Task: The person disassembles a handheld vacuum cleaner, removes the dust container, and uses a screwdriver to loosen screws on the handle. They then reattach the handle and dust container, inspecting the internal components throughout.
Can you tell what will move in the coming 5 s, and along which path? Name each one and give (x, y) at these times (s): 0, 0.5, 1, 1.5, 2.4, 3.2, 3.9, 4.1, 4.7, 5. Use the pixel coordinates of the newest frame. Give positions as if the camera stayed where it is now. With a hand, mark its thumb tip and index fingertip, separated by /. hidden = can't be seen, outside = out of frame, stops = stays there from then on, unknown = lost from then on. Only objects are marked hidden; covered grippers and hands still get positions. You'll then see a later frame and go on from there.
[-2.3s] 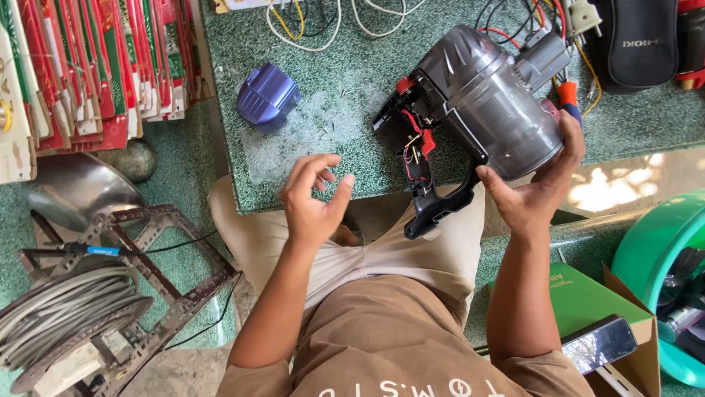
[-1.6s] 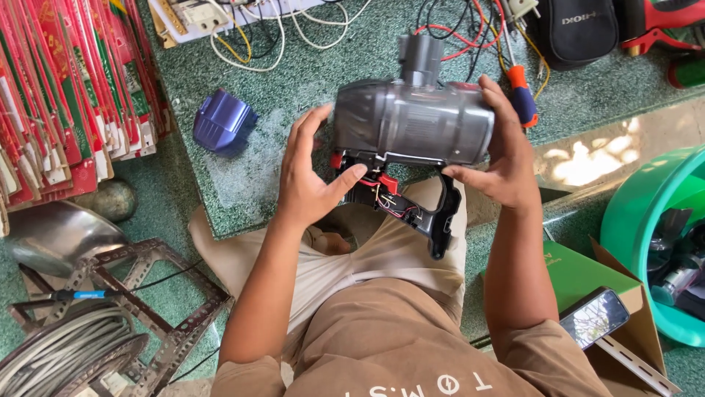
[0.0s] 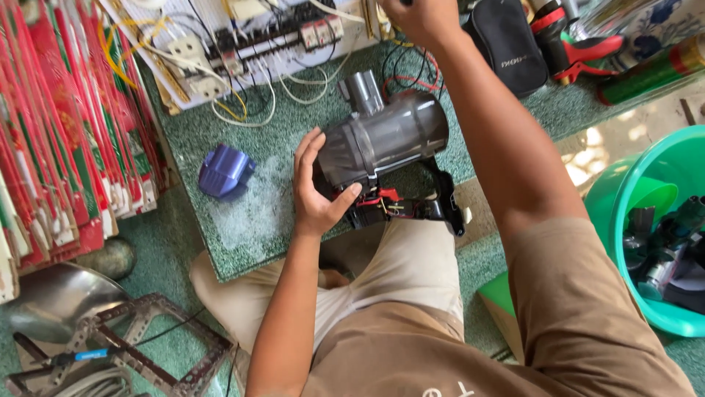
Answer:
black vacuum handle assembly with wires and red trigger: (402, 204) (396, 199) (391, 196) (388, 190) stops
silver-grey handle cover with purple vent: hidden hidden (468, 63) (466, 141) (397, 218) (411, 231) (400, 201) (393, 200) (389, 198) (389, 217)
left hand: (360, 183)/(322, 135) (354, 175)/(312, 137) (320, 175)/(294, 136) (303, 183)/(283, 163) (348, 241)/(331, 202) (363, 251)/(340, 207) (378, 245)/(323, 195) (368, 238)/(317, 194) (368, 237)/(313, 195) (372, 260)/(297, 204)

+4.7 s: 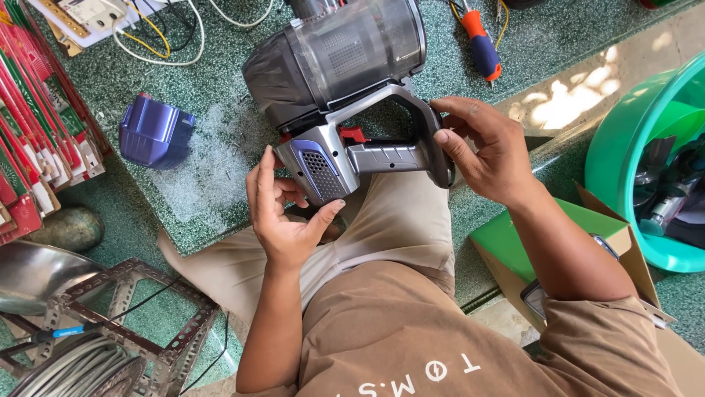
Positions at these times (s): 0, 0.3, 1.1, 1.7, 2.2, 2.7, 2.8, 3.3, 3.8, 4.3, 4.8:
black vacuum handle assembly with wires and red trigger: (355, 132) (355, 132) (355, 132) (355, 132) (355, 132) (355, 132) (355, 132) (355, 132) (355, 132) (366, 144) (365, 144)
silver-grey handle cover with purple vent: (361, 151) (359, 178) (349, 227) (346, 203) (360, 166) (373, 149) (374, 147) (378, 159) (210, 229) (230, 204) (201, 188)
left hand: (339, 200)/(264, 152) (344, 227)/(243, 166) (314, 221)/(285, 200) (340, 196)/(268, 180) (337, 179)/(264, 163) (327, 154)/(284, 133) (327, 154)/(286, 129) (323, 175)/(279, 152) (164, 261)/(96, 270) (188, 220)/(145, 227) (209, 244)/(174, 240)
right hand: (439, 130)/(437, 100) (437, 180)/(436, 138) (463, 167)/(465, 139) (449, 155)/(450, 153) (450, 153)/(448, 152) (456, 159)/(450, 140) (452, 168)/(449, 135) (449, 186)/(458, 132) (475, 128)/(487, 74) (402, 50)/outside (371, 71)/outside

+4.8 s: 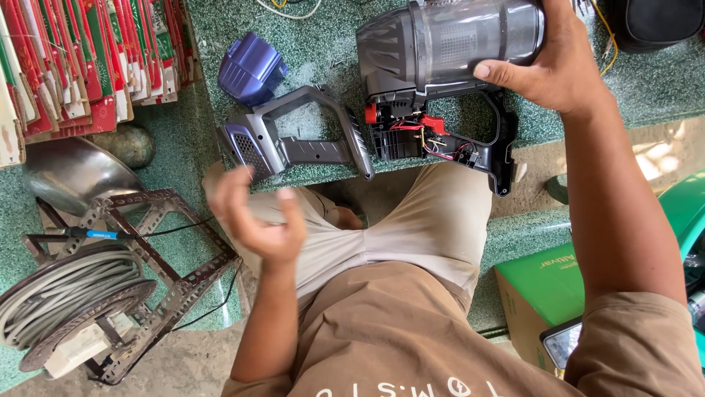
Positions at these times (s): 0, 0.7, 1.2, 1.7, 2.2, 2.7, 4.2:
clear grey vacuum dust container: (452, 46) (462, 43) (482, 36) (501, 34) (493, 33) (489, 34) (477, 11)
black vacuum handle assembly with wires and red trigger: (438, 140) (436, 134) (423, 126) (425, 124) (421, 122) (419, 131) (393, 177)
left hand: (277, 185)/(249, 171) (388, 113)/(366, 93) (373, 89)/(369, 49) (374, 87)/(367, 47) (369, 87)/(375, 26) (369, 88)/(394, 38) (319, 131)/(315, 87)
right hand: (478, 68)/outside (514, 113)/outside (503, 111)/(548, 4) (501, 99)/(569, 11) (514, 82)/(554, 4) (514, 80)/outside (458, 206)/(456, 165)

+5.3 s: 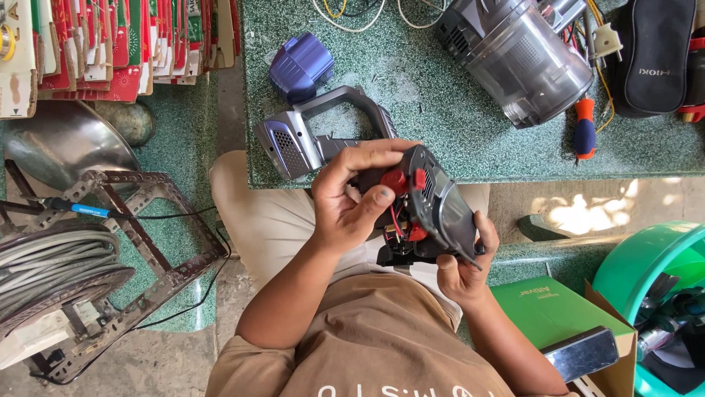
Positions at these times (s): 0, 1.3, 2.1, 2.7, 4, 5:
black vacuum handle assembly with wires and red trigger: (424, 210) (285, 244) (245, 235) (283, 207) (274, 204) (315, 214)
silver-grey handle cover with purple vent: (325, 135) (325, 135) (325, 138) (404, 138) (356, 213) (379, 243)
left hand: (393, 189)/(398, 156) (207, 229)/(282, 161) (169, 236)/(236, 221) (224, 234)/(240, 168) (306, 270)/(250, 181) (283, 272)/(267, 187)
right hand: (446, 263)/(485, 218) (388, 271)/(371, 204) (359, 166)/(360, 133) (422, 194)/(436, 163) (371, 251)/(371, 210) (377, 251)/(394, 226)

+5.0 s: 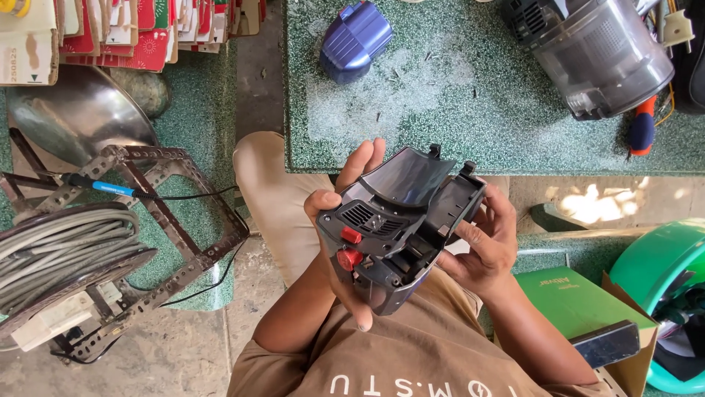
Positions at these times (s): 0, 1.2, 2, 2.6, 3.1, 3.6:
black vacuum handle assembly with wires and red trigger: (386, 210) (375, 196) (417, 233) (413, 244) (396, 252) (396, 260)
silver-grey handle cover with purple vent: (432, 237) (508, 107) (482, 109) stops
orange and blue screwdriver: (642, 124) (642, 124) (642, 124) (645, 112) (648, 158) (518, 211)
left hand: (353, 271)/(330, 178) (297, 177)/(332, 130) (386, 186)/(398, 161) (392, 193)/(402, 179) (373, 200)/(385, 182) (373, 210)/(385, 195)
right hand: (427, 244)/(448, 219) (497, 160)/(520, 142) (443, 254)/(443, 193) (634, 116)/(669, 106) (671, 180)/(640, 209) (523, 218)/(546, 206)

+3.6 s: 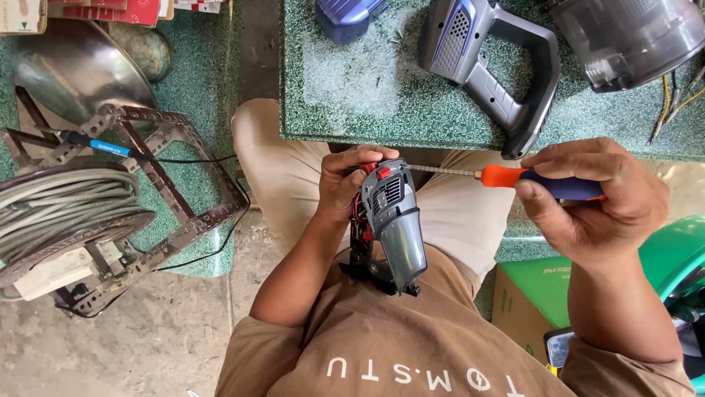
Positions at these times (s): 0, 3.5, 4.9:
black vacuum handle assembly with wires and red trigger: (386, 226) (384, 222) (408, 221)
orange and blue screwdriver: (518, 179) (645, 182) (526, 168)
left hand: (364, 173)/(378, 158) (328, 220)/(362, 171) (380, 205)/(409, 169)
right hand: (521, 184)/(547, 172) (649, 205)/(656, 178) (575, 192)/(525, 152)

